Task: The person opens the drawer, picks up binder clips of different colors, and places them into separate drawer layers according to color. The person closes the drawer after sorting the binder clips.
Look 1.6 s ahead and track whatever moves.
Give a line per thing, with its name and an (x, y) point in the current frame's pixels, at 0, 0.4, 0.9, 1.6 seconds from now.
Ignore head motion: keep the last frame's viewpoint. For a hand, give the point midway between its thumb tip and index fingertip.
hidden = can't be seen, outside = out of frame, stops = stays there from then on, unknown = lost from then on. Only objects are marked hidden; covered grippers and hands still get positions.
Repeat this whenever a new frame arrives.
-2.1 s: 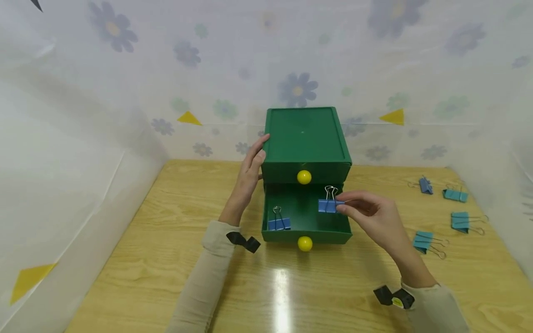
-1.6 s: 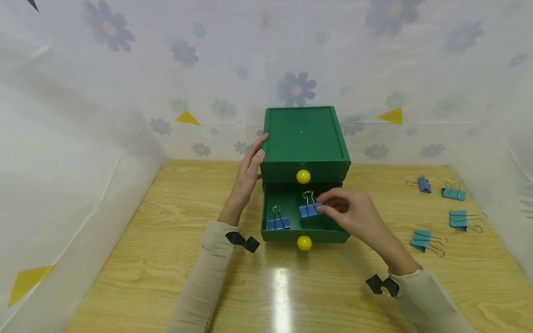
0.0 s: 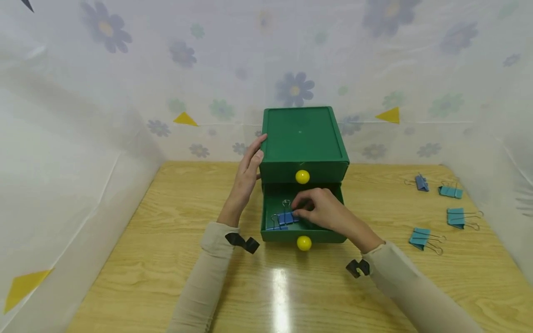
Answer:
right hand: (295, 213) (297, 207) (314, 203) (354, 186)

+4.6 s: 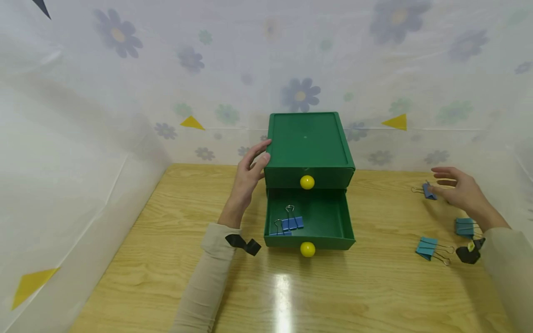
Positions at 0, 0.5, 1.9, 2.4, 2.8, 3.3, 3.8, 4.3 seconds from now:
blue binder clip: (429, 191) (428, 189) (422, 180) (423, 174) (421, 172) (409, 183) (398, 183) (387, 188)
right hand: (431, 177) (430, 186) (422, 180) (424, 175) (416, 173) (405, 183) (397, 183) (393, 186)

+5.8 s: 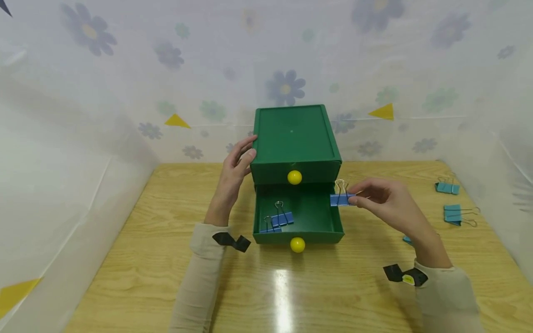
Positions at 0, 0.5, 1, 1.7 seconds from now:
blue binder clip: (342, 199) (322, 205) (311, 204) (292, 205)
right hand: (352, 197) (333, 202) (319, 202) (300, 202)

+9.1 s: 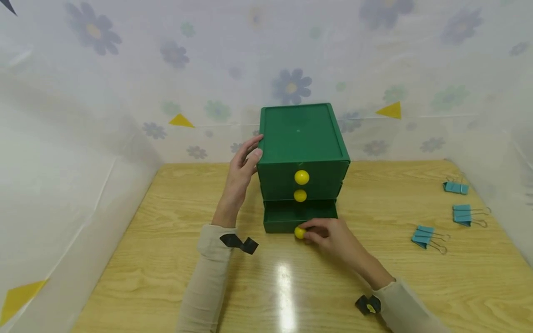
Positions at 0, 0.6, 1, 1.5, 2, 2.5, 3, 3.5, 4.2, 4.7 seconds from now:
right hand: (304, 234) (305, 253) (305, 253) (305, 254) (315, 248) (345, 218) (373, 205) (413, 211) (428, 221) (426, 232)

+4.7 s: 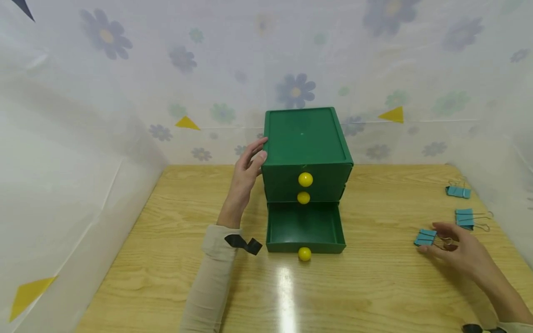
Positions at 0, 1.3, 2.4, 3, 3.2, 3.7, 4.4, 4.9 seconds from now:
teal binder clip: (426, 239) (412, 204) (393, 195) (386, 197) (384, 198) (381, 200) (359, 212) (341, 223)
right hand: (429, 236) (413, 202) (398, 195) (392, 198) (390, 198) (386, 199) (366, 210) (349, 221)

